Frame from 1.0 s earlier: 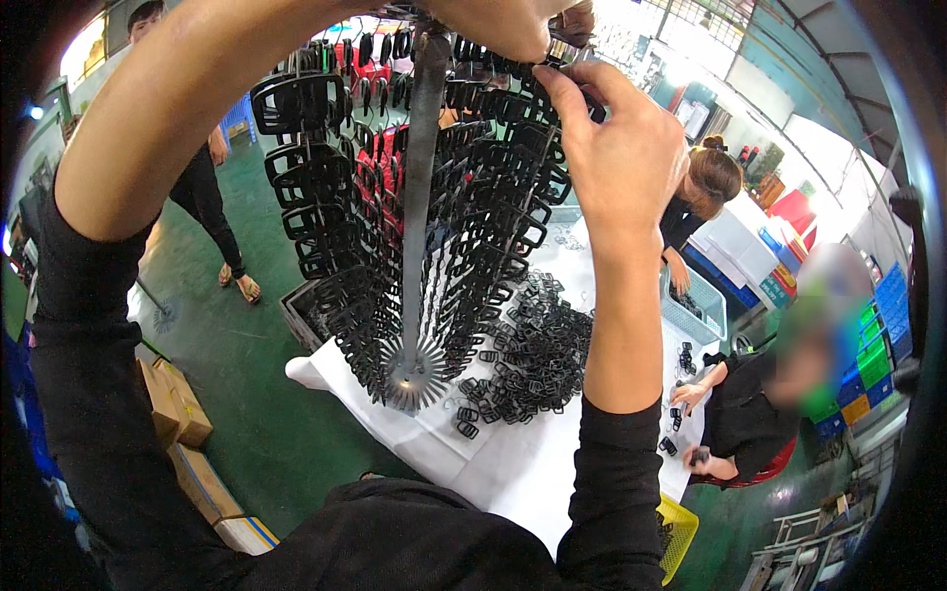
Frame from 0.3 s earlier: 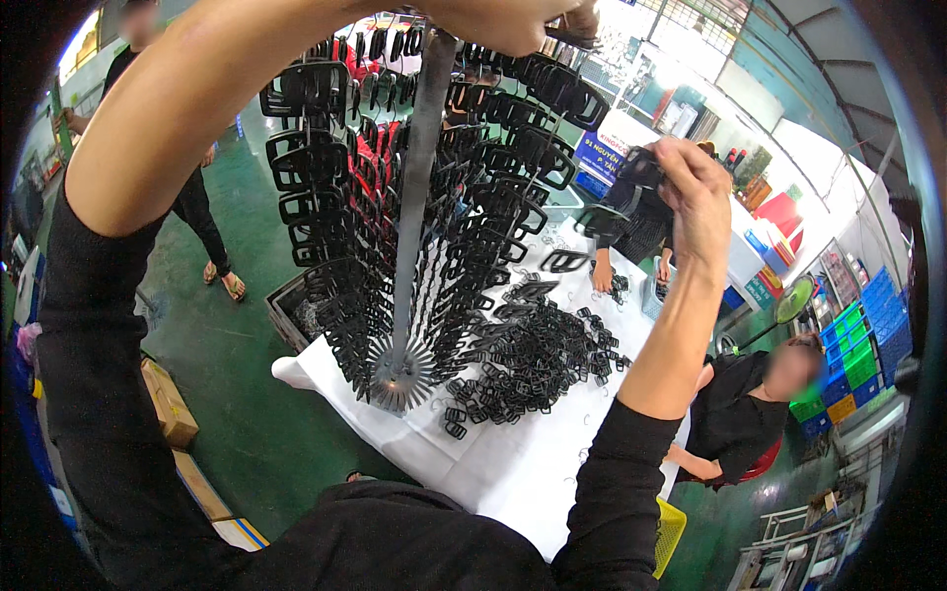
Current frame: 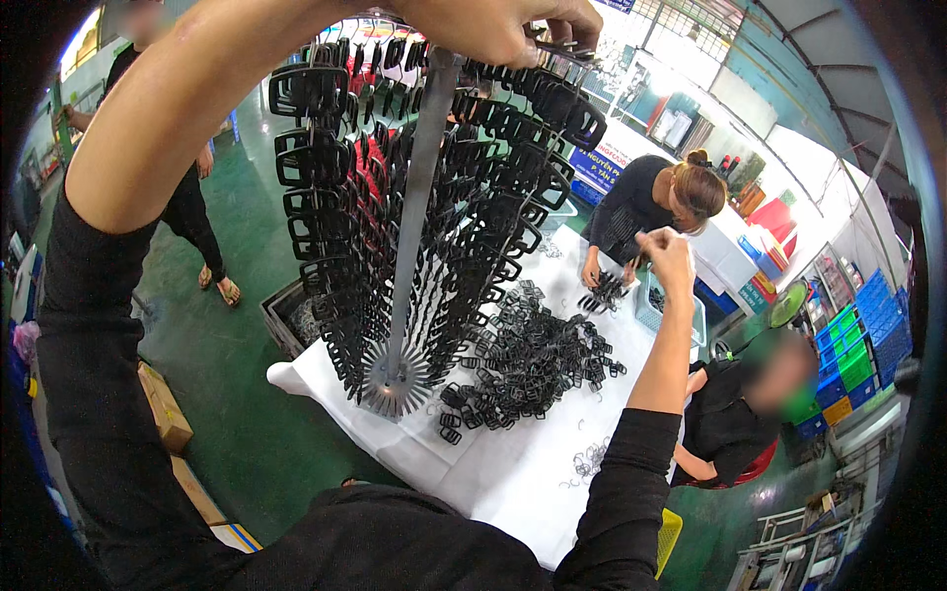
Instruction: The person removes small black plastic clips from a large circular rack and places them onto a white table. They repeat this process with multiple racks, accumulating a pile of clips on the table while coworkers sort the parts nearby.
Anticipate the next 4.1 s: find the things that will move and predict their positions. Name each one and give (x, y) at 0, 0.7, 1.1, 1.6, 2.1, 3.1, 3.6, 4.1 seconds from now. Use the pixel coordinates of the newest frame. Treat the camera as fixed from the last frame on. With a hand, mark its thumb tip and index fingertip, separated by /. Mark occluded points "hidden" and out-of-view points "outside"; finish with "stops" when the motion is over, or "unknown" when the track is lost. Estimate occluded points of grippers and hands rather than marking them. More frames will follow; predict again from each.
circular metal clip rack: (414, 214) (410, 215) (402, 210) (405, 207) (395, 209) (396, 209) hidden hidden
string of black plastic clips: hidden (547, 153) (633, 247) hidden hidden hidden hidden hidden
string of black plastic clips: hidden hidden hidden (543, 157) (543, 188) hidden hidden hidden
string of black plastic clips: hidden hidden hidden hidden hidden (527, 164) (529, 271) hidden
left hand: (520, 63)/(584, 40) (509, 51)/(546, 60) (483, 22)/(558, 28) (525, 64)/(513, 42) (479, 39)/(508, 49) (485, 24)/(541, 10) unknown
right hand: (640, 228)/(647, 235) (562, 95)/(562, 90) (669, 194)/(665, 185) (567, 124)/(583, 107) (585, 103)/(568, 97) (525, 83)/(560, 70) (658, 111)/(645, 106) (642, 275)/(653, 266)

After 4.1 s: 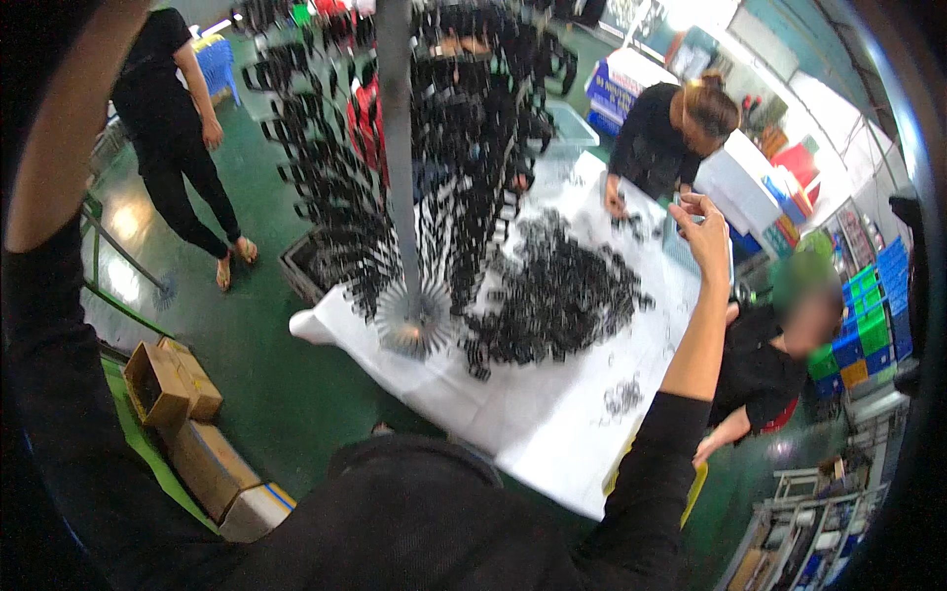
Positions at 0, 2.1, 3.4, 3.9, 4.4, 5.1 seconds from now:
circular metal clip rack: hidden (392, 144) (375, 157) hidden hidden (376, 135)
string of black plastic clips: hidden hidden hidden (540, 138) (615, 195) hidden
right hand: (672, 202)/(682, 193) (683, 96)/(675, 94) (674, 124)/(684, 131) outside (645, 127)/(649, 126) outside

